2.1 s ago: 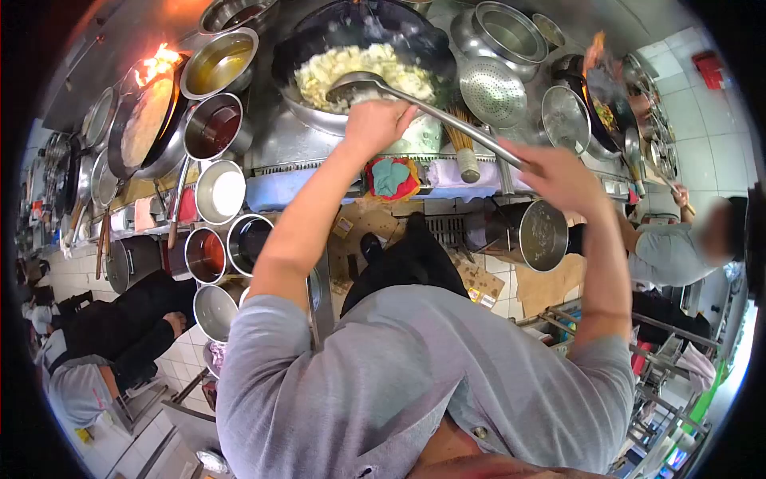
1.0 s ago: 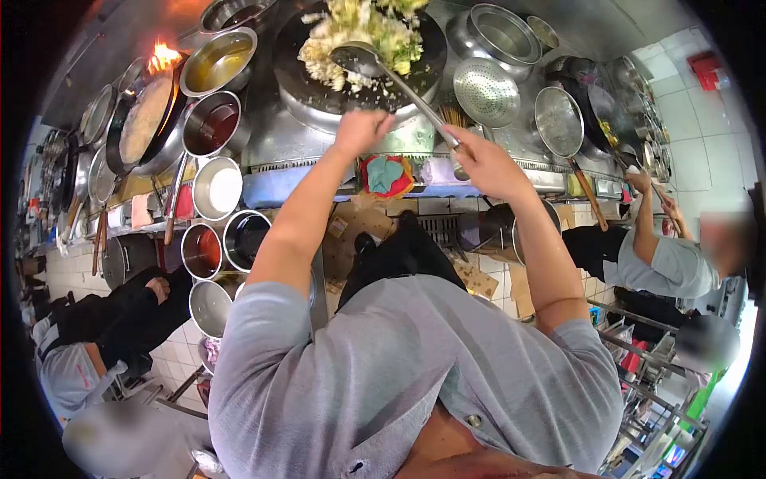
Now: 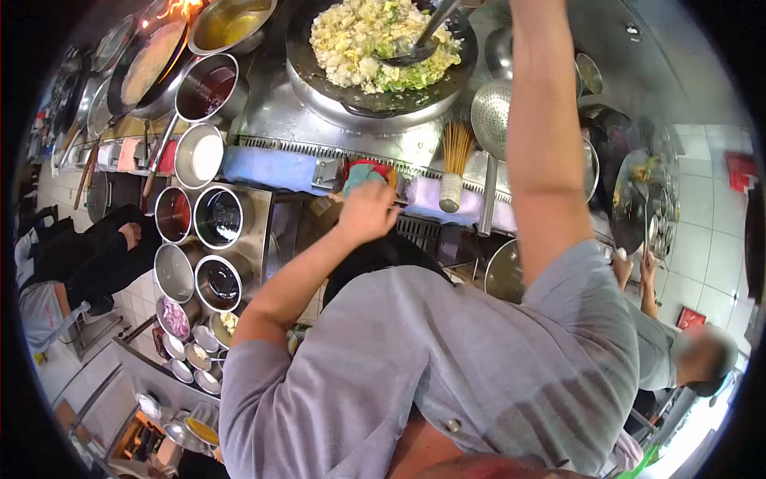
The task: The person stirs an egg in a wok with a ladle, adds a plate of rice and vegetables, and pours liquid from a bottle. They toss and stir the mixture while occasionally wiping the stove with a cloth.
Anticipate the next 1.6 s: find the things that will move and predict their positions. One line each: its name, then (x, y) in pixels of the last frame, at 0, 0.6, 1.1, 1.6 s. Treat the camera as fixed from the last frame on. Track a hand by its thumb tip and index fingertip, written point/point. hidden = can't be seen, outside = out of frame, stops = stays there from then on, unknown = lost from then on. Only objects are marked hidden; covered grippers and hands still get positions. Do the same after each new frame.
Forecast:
long steel ladle: (432, 25) (411, 8) (423, 3) (455, 36)
teal cloth: (360, 177) (360, 177) (377, 180) (303, 158)
left hand: (395, 211)/(390, 185) (402, 233)/(394, 209) (385, 189)/(375, 162) (302, 168)/(286, 139)

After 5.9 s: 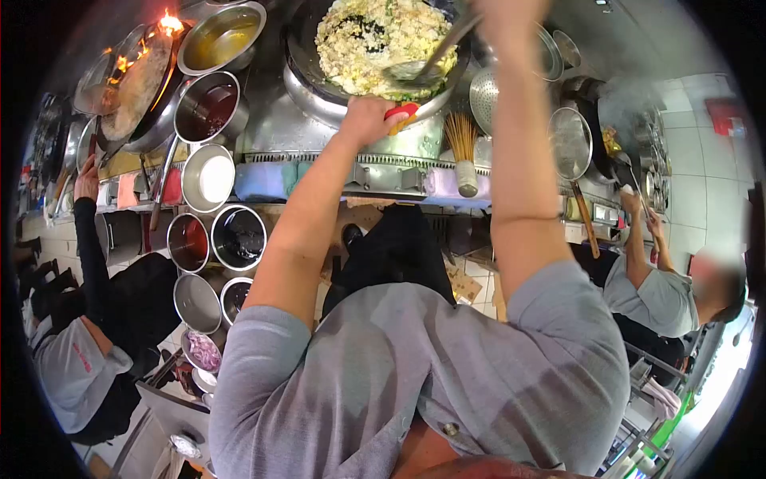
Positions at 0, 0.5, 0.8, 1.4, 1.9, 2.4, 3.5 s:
black wok of fried rice: hidden (379, 39) (378, 47) (376, 65) (378, 71) (375, 103) (372, 57)
long steel ladle: hidden (433, 31) (431, 39) (425, 61) (433, 54) (448, 79) (427, 61)
red and yellow cloth: hidden (407, 114) (410, 126) (417, 152) (411, 173) (418, 198) (412, 144)

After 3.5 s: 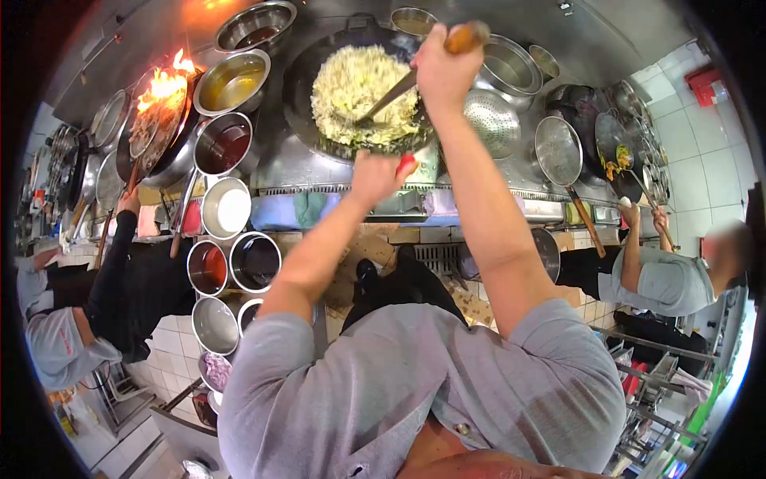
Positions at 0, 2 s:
black wok of fried rice: (363, 92) (371, 73)
long steel ladle: (402, 86) (395, 44)
red and yellow cloth: (406, 165) (391, 141)
left hand: (413, 164)/(394, 169) (394, 141)/(377, 144)
right hand: (437, 24)/(447, 33) outside

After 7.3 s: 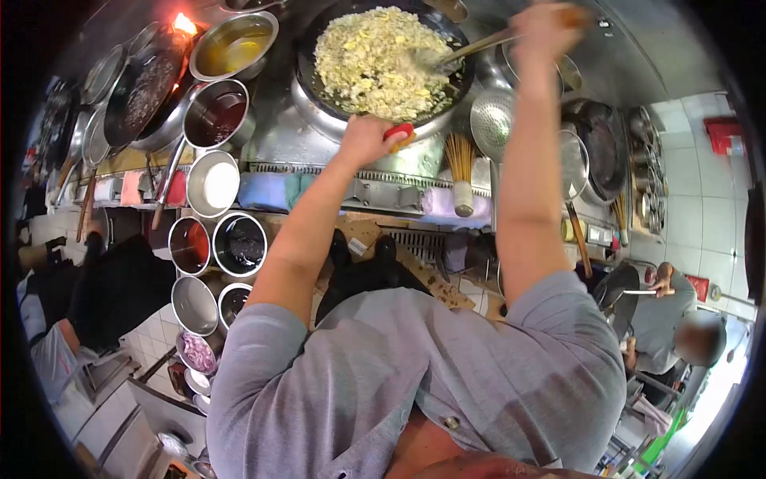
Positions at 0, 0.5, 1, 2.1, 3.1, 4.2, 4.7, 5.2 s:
black wok of fried rice: (383, 62) (383, 69) (383, 76) (393, 58) (391, 64) (382, 91) (384, 65) (388, 63)
long steel ladle: (479, 46) (439, 60) (405, 75) (420, 111) (431, 86) (431, 123) (485, 150) (407, 116)
red and yellow cloth: (400, 134) (401, 133) (402, 132) (407, 131) (400, 133) (404, 188) (402, 132) (396, 133)

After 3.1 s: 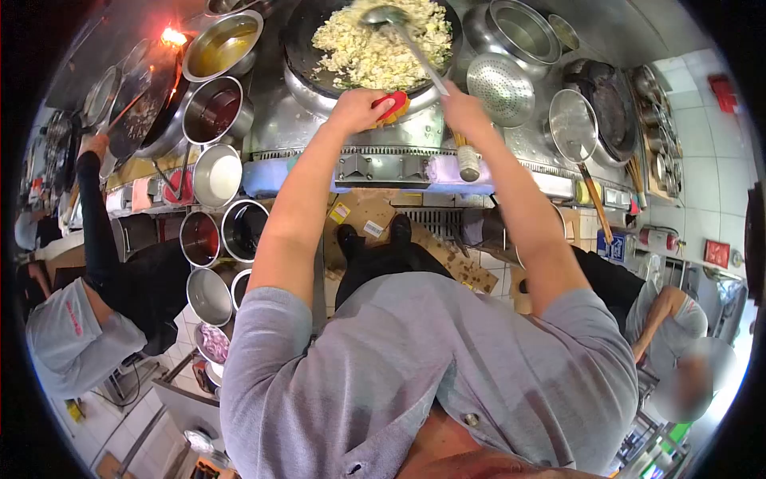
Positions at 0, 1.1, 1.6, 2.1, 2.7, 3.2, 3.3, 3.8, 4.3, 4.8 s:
black wok of fried rice: (373, 40) (366, 68) (365, 41) (369, 39) (371, 37) (367, 49) (370, 49) (359, 75) (358, 41) (353, 35)
long steel ladle: (419, 56) (417, 92) (475, 113) (397, 88) (417, 88) (445, 112) (426, 92) (461, 148) (425, 122) (391, 77)
red and yellow cloth: (391, 107) (401, 161) (394, 106) (388, 107) (389, 106) (411, 114) (409, 134) (401, 137) (379, 109) (375, 105)
left hand: (392, 99)/(383, 101) (406, 160)/(388, 164) (398, 99)/(383, 102) (393, 99)/(384, 97) (392, 100)/(377, 101) (419, 109)/(399, 112) (413, 135)/(400, 137) (409, 129)/(386, 134) (385, 104)/(375, 104) (379, 100)/(371, 100)
right hand: (444, 95)/(443, 80) (466, 159)/(456, 124) (534, 180)/(526, 147) (428, 130)/(429, 113) (468, 128)/(466, 106) (521, 172)/(502, 133) (474, 145)/(465, 112) (535, 213)/(512, 173) (467, 190)/(466, 160) (426, 125)/(429, 110)

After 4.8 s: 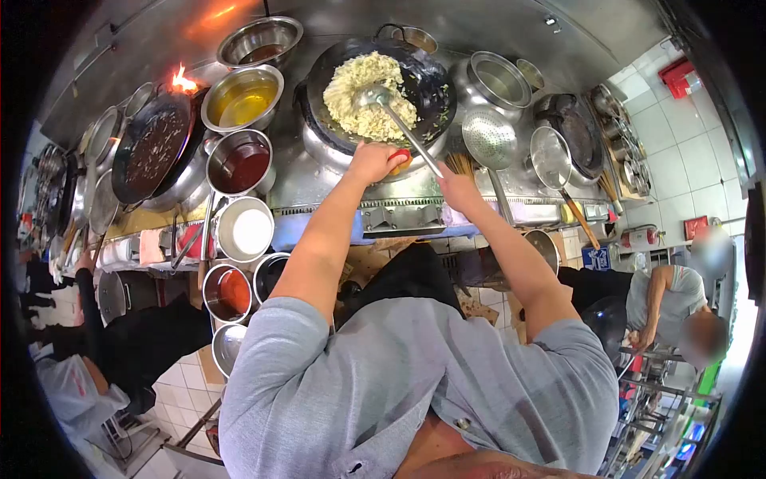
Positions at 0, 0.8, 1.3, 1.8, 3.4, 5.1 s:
black wok of fried rice: (378, 96) (395, 119) (398, 131) (392, 114) (388, 97) (392, 103)
long steel ladle: (408, 134) (494, 160) (452, 144) (448, 145) (419, 80) (441, 80)
red and yellow cloth: (400, 159) (429, 171) (433, 212) (429, 177) (419, 158) (415, 157)
left hand: (405, 154)/(394, 155) (434, 164)/(416, 169) (437, 206)/(424, 204) (434, 181)/(419, 185) (425, 153)/(408, 157) (418, 155)/(400, 156)
right hand: (442, 175)/(442, 161) (557, 228)/(546, 191) (488, 189)/(478, 165) (492, 184)/(476, 164) (431, 30)/(444, 37) (494, 7)/(495, 19)

